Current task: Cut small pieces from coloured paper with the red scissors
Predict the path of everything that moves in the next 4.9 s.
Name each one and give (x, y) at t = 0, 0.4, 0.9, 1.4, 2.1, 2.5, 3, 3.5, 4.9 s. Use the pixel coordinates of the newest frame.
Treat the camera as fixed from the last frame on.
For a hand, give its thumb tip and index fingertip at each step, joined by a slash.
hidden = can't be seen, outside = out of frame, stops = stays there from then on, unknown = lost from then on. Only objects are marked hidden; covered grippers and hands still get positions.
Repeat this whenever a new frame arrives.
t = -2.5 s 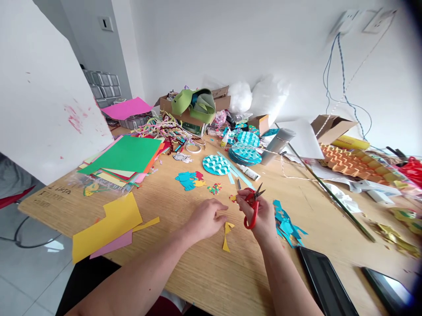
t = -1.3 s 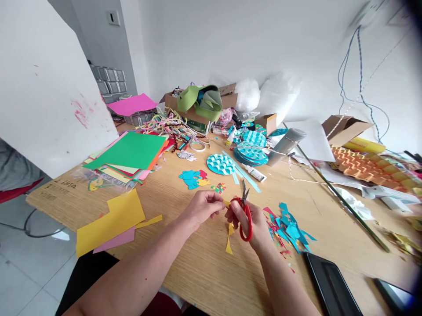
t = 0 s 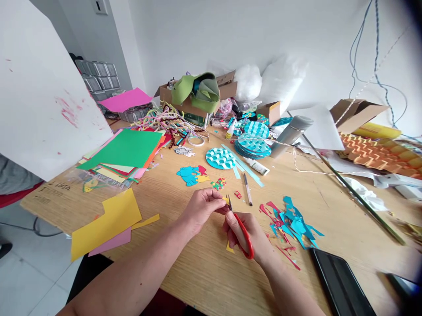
right hand: (221, 214)/(223, 234) (220, 213)/(225, 233) (219, 213)/(225, 234) (218, 213)/(225, 234) (219, 212)/(226, 233) (218, 213)/(227, 233) (219, 215)/(228, 235) (219, 216)/(228, 236) (219, 217)/(231, 239)

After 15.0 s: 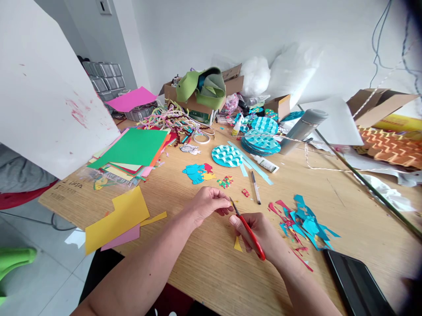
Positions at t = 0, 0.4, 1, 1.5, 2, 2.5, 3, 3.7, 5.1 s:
red scissors: (246, 226) (246, 225) (246, 226) (258, 219) (266, 212) (274, 208) (286, 204) (264, 212) (245, 224)
small yellow and red paper piece: (231, 205) (232, 204) (232, 205) (219, 205) (219, 205) (219, 205) (219, 205) (219, 205) hidden
narrow yellow paper scrap: (237, 243) (237, 243) (237, 243) (237, 243) (237, 243) (237, 243) (251, 239) (243, 207) (223, 189)
left hand: (233, 204)/(231, 205) (235, 206)/(231, 205) (234, 206)/(231, 206) (225, 199)/(223, 201) (211, 202)/(215, 206) (214, 200)/(215, 201) (239, 227)/(241, 224) (232, 194)/(224, 192) (236, 198)/(231, 198)
right hand: (226, 218)/(241, 240) (226, 219)/(239, 240) (227, 219)/(240, 240) (237, 207)/(246, 229) (248, 197)/(252, 222) (275, 187)/(262, 215) (299, 183)/(268, 204) (241, 206)/(242, 213) (228, 215)/(230, 230)

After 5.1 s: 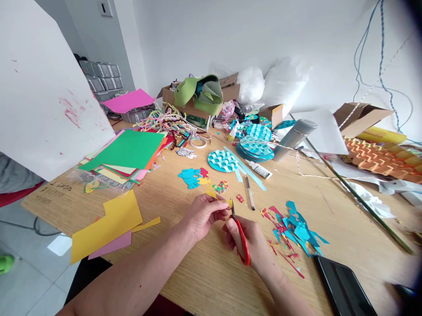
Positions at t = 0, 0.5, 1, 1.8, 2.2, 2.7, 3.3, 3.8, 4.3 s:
left hand: (231, 204)/(226, 203) (233, 206)/(228, 209) (232, 206)/(227, 208) (232, 207)/(227, 206) (232, 207)/(228, 208) stops

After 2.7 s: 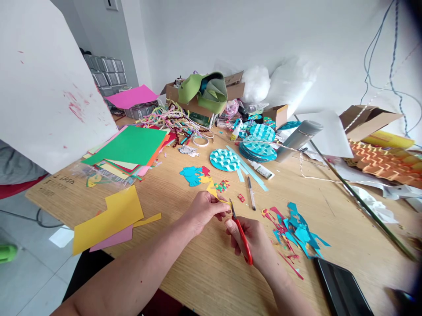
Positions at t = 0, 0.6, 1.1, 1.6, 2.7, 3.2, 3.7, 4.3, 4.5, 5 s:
narrow yellow paper scrap: (216, 193) (218, 193) (219, 194) (220, 195) (224, 194) (225, 195) (227, 197) stops

